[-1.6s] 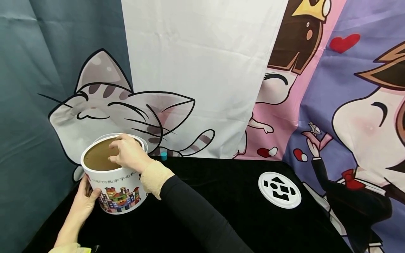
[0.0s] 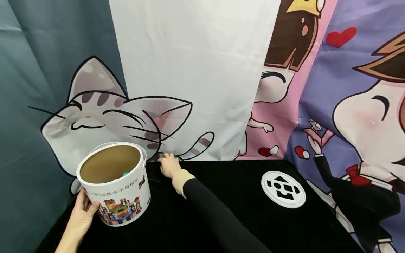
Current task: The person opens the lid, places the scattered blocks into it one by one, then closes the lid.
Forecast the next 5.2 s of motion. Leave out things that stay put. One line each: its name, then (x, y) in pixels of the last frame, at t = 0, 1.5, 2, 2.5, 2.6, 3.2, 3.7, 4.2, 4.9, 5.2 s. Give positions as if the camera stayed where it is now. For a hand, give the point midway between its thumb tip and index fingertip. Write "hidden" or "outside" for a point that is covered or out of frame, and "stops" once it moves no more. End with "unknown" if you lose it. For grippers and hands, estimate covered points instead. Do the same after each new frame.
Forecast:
teal cylinder block: hidden hidden (158, 157) (140, 153) (130, 156) (112, 162) (113, 165) hidden hidden hidden
right hand: (157, 163) (158, 169) (154, 159) (138, 156) (128, 159) (107, 166) (109, 169) (106, 165) (105, 152) (140, 144)

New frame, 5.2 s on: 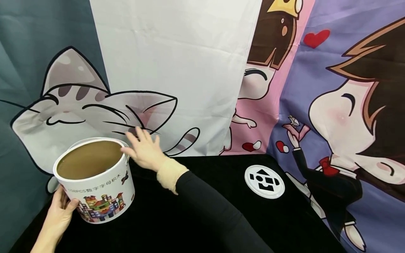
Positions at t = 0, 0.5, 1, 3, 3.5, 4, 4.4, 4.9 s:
white shape-sorter lid: (265, 181) (265, 181) (265, 181) (264, 175) (260, 172) (244, 164) (218, 157) (158, 149)
right hand: (123, 140) (203, 141) (252, 158) (282, 171) (277, 162) (254, 157) (218, 161) (163, 163)

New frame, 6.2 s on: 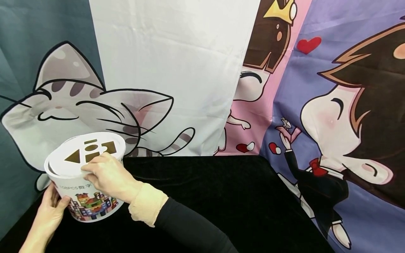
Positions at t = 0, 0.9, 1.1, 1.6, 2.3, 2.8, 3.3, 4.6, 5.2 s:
left hand: (60, 186) (58, 187) (49, 182) (44, 150) (55, 149) (52, 150) (54, 152) (61, 186) (63, 184)
right hand: (78, 175) (75, 179) (77, 171) (100, 144) (102, 149) (103, 150) (103, 151) (113, 175) (113, 172)

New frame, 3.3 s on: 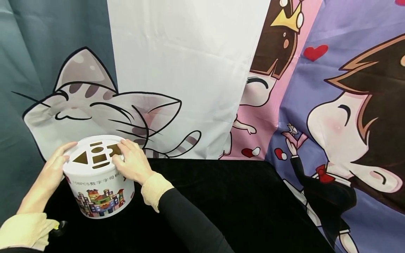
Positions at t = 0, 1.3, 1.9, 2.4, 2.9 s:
white toy block bucket: (99, 179) (98, 179) (99, 178) (129, 170) hidden
white shape-sorter lid: (96, 154) (95, 155) (97, 153) (128, 145) hidden
left hand: (69, 149) (73, 182) (75, 180) (107, 170) unknown
right hand: (114, 149) (122, 173) (122, 171) (149, 165) unknown

